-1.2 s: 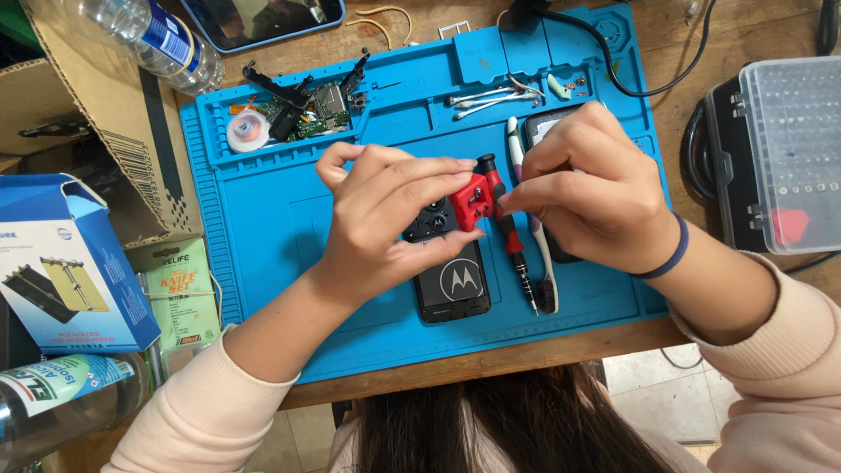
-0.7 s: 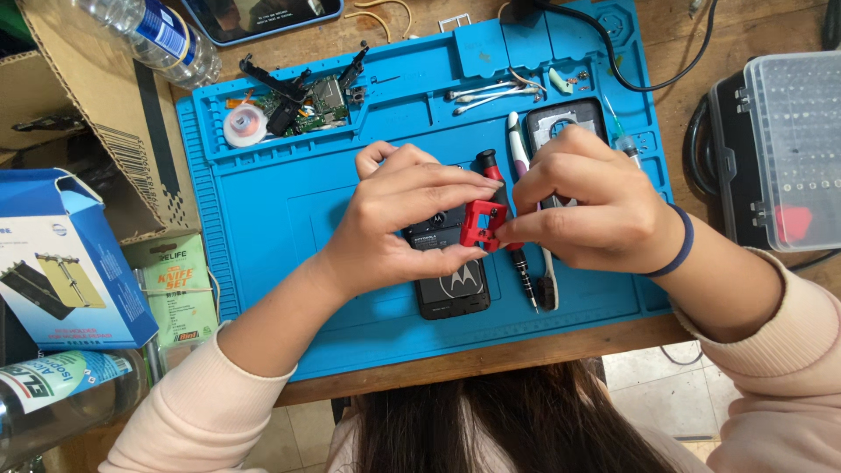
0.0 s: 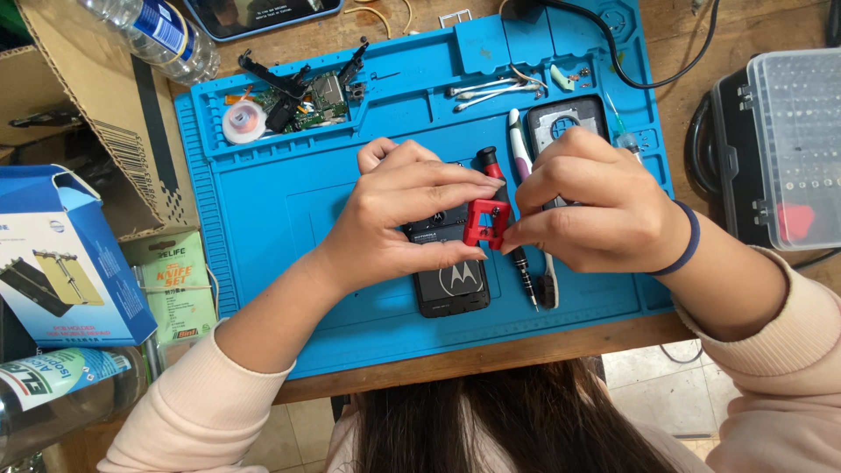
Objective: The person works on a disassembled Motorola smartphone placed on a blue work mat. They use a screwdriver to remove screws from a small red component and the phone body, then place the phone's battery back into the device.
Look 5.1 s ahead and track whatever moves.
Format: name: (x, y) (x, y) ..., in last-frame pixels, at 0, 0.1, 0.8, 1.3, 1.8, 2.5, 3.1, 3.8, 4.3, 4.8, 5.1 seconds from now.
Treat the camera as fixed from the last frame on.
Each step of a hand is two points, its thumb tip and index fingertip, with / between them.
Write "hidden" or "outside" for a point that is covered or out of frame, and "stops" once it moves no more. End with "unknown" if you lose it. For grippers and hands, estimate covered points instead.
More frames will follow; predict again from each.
small red plastic magnetizer block: (486, 223) (486, 222) (485, 225) (485, 229) (488, 226) (487, 208) (476, 204) (470, 198) (469, 187) (415, 134) (404, 133)
left hand: (486, 253)/(494, 196) (485, 252)/(494, 195) (486, 254)/(494, 200) (486, 261)/(496, 205) (490, 260)/(497, 199) (485, 237)/(496, 180) (483, 228)/(491, 170) (477, 220)/(485, 167) (475, 219)/(478, 154) (425, 160)/(420, 106) (408, 155)/(401, 99)
right hand: (530, 229)/(503, 235) (530, 231)/(502, 236) (529, 233)/(500, 238) (515, 238)/(501, 237) (522, 230)/(508, 230) (522, 218)/(504, 221) (505, 209)/(492, 217) (509, 209)/(495, 212) (520, 195)/(510, 202) (531, 173)/(526, 181) (515, 162)/(513, 171)

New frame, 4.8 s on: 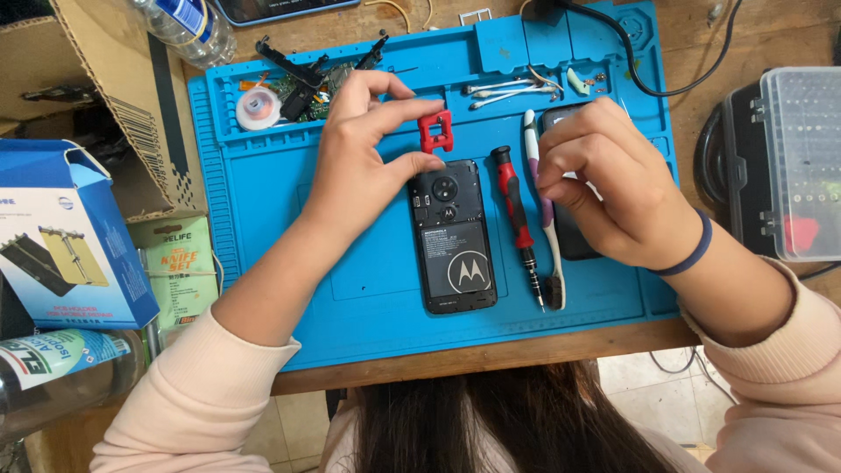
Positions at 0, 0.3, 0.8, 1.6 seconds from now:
left hand: (441, 158)/(440, 104) (422, 153)/(419, 96) (464, 164)/(466, 153) (478, 193)/(499, 202)
right hand: (553, 174)/(547, 182) (536, 163)/(533, 173) (537, 159)/(532, 166) (503, 208)/(496, 208)

